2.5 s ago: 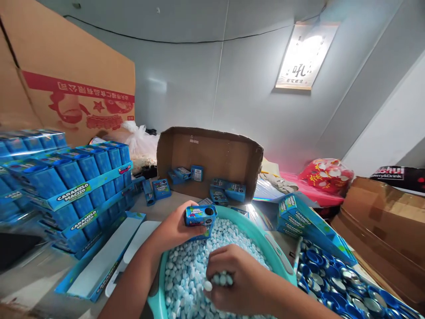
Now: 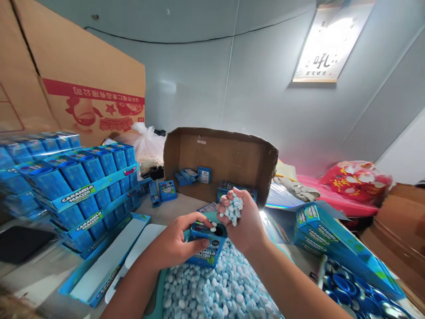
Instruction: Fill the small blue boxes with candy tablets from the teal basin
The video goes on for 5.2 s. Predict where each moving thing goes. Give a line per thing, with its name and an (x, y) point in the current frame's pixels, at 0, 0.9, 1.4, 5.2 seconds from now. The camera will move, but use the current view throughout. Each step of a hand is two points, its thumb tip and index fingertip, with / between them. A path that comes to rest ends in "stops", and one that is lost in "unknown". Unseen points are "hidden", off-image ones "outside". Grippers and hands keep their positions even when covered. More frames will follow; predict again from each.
left hand: (209, 240)/(211, 228) (212, 245)/(216, 226) (210, 240)/(209, 217) unknown

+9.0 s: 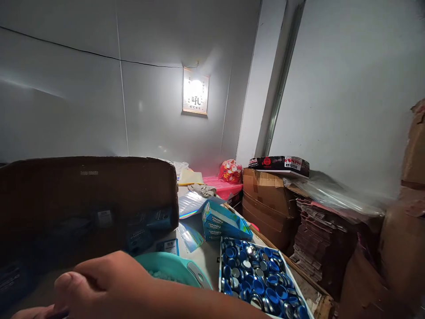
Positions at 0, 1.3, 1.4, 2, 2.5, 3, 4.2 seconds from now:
handful of candy tablets: hidden hidden hidden hidden outside (147, 312) (83, 303)
right hand: (61, 289)/(63, 312) outside/(53, 303) outside/(66, 287) outside outside (132, 286)/(136, 304) (71, 270)/(68, 297)

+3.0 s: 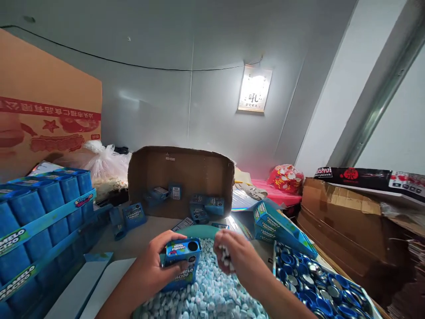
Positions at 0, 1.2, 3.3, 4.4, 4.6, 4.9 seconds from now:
handful of candy tablets: (226, 257) (194, 231) hidden hidden hidden hidden
right hand: (215, 237)/(217, 248) (188, 211)/(186, 225) unknown

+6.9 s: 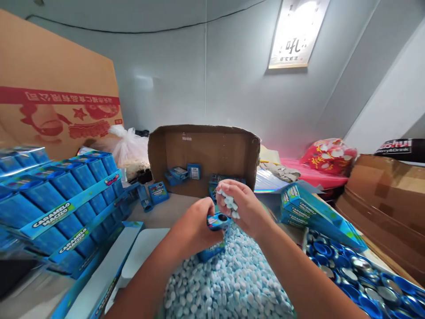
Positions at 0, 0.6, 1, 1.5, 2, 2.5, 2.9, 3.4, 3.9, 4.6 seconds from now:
small blue candy box: (214, 233) (211, 238) stops
handful of candy tablets: (229, 203) (224, 200) (223, 204) (223, 207) (223, 208) (222, 208) (221, 209) (217, 204) stops
left hand: (217, 230)/(214, 222) (218, 244)/(226, 223) (216, 244)/(221, 226) (215, 245)/(216, 226) (216, 246)/(218, 225) (216, 247)/(220, 231) (214, 246)/(209, 232) (216, 245)/(209, 231) (214, 242)/(209, 226) (213, 242)/(209, 228)
right hand: (219, 187)/(219, 195) (219, 185)/(219, 189) (219, 187)/(221, 193) (220, 187)/(223, 200) (219, 187)/(222, 203) (219, 187)/(223, 202) (219, 187)/(223, 203) (213, 190)/(220, 205) (214, 191)/(218, 205) (215, 189)/(219, 199)

